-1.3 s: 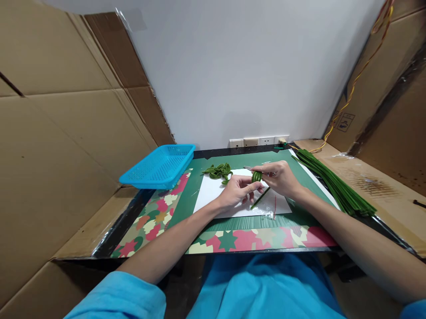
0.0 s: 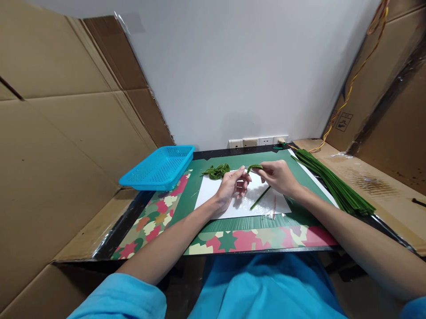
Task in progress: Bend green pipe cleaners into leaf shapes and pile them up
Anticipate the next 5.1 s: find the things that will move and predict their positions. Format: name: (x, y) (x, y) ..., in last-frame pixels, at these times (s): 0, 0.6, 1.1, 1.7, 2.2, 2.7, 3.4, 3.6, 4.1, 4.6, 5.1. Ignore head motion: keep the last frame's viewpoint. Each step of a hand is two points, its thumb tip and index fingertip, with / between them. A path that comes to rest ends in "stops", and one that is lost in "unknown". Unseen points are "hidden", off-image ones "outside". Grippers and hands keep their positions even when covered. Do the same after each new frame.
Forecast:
left hand: (245, 166)/(250, 181) (247, 168)/(252, 181) (248, 170)/(249, 185) (253, 175)/(252, 189) (252, 176)/(254, 191) (254, 179)/(256, 190) stops

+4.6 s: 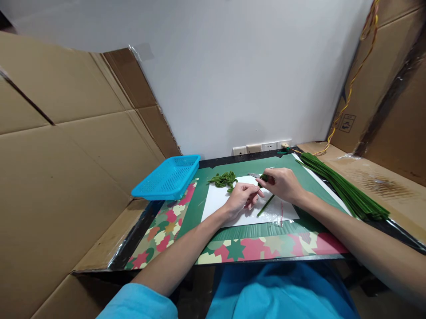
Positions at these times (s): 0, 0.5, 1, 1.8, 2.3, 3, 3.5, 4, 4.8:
green pipe cleaner leaf: (264, 179) (263, 178) (259, 171) (226, 167) (223, 177) hidden hidden hidden hidden
short green pipe cleaner: (266, 205) (266, 205) (266, 205) (266, 205) (258, 194) (248, 189) (255, 182) (261, 188) (258, 180)
left hand: (261, 187)/(264, 198) (261, 187)/(265, 195) (258, 181)/(263, 184) (224, 172)/(223, 179) (226, 176)/(222, 179) (257, 189)/(255, 196) (256, 183)/(258, 197) (263, 191)/(266, 203) (257, 181)/(259, 192)
right hand: (257, 178)/(269, 185) (256, 179)/(268, 184) (266, 171)/(264, 171) (275, 195)/(267, 195) (271, 186)/(270, 189) (260, 184)/(258, 184) (259, 182)/(261, 184) (261, 182)/(261, 186) (254, 180)/(253, 178)

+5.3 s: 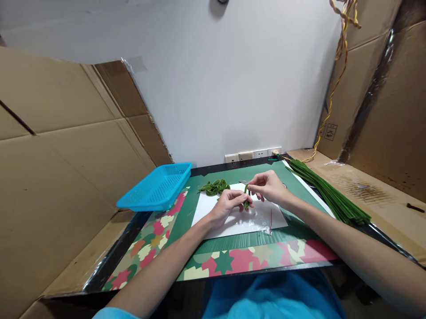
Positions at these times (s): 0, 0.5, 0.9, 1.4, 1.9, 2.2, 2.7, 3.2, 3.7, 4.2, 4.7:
left hand: (249, 195)/(253, 203) (251, 197)/(250, 194) (254, 198)/(257, 202) (257, 201)/(257, 209) (255, 200)/(258, 206) (257, 197)/(256, 205) (254, 196)/(255, 203) (254, 196)/(258, 204) (255, 198)/(256, 208) (258, 200)/(257, 210) (259, 204)/(259, 209)

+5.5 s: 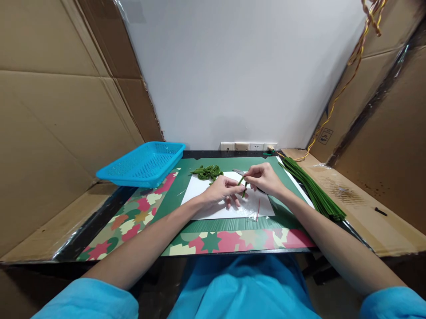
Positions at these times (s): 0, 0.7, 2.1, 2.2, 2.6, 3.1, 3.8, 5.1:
short green pipe cleaner: (242, 181) (242, 179) (244, 177) (244, 177) (242, 176) (240, 170) (239, 169) (236, 173)
left hand: (247, 186)/(247, 192) (244, 179)/(243, 188) (248, 188)/(246, 193) (248, 188)/(246, 192) (247, 188)/(244, 188) (236, 175)/(238, 169) (237, 174)/(233, 161) (238, 174)/(236, 172)
right hand: (245, 179)/(245, 181) (245, 174)/(247, 176) (247, 176)/(246, 177) (247, 175)/(247, 177) (248, 174)/(248, 177) (244, 174)/(245, 174) (244, 171)/(241, 171) (242, 177)/(238, 173)

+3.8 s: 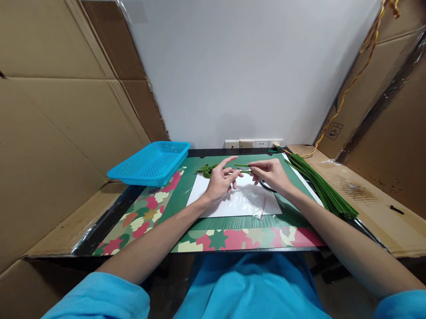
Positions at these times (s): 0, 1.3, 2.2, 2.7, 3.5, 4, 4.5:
left hand: (242, 171)/(238, 158) (243, 171)/(241, 169) (243, 170)/(241, 170) (243, 170)/(241, 169) (243, 172)/(242, 172) stops
right hand: (250, 168)/(246, 168) (247, 174)/(244, 170) (246, 174)/(245, 170) (247, 175)/(246, 172) (247, 175)/(248, 177) stops

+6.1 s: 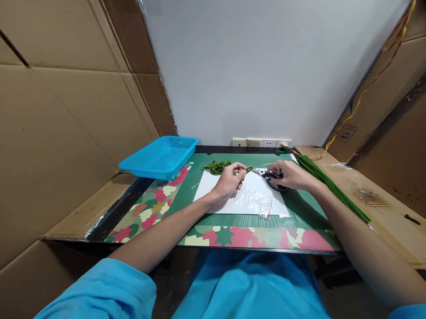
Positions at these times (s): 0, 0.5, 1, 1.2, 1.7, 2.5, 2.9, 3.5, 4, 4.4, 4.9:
short green pipe cleaner: (246, 170) (246, 170) (238, 162) (234, 159) (227, 154) (224, 149) (233, 155) (241, 161) (251, 171) (257, 181) (260, 187)
black and white scissors: (265, 174) (264, 174) (270, 150) (269, 148) (251, 155) (246, 159) (257, 190) (255, 196) (263, 196) (266, 196) (266, 199)
left hand: (250, 170)/(246, 171) (250, 169)/(244, 170) (243, 160)/(237, 164) (240, 159)/(234, 160) (232, 152)/(230, 154) (228, 147)/(225, 149) (238, 154)/(236, 155) (245, 160)/(242, 162) (258, 173)/(254, 173) (264, 185)/(265, 185) (261, 190)/(263, 191)
right hand: (271, 180)/(268, 174) (272, 180)/(269, 172) (271, 158)/(270, 154) (273, 153)/(270, 162) (258, 167)/(253, 164) (267, 161)/(248, 171) (301, 192)/(255, 203) (300, 206)/(251, 209) (300, 207)/(257, 210) (303, 210)/(265, 212) (306, 221)/(258, 209)

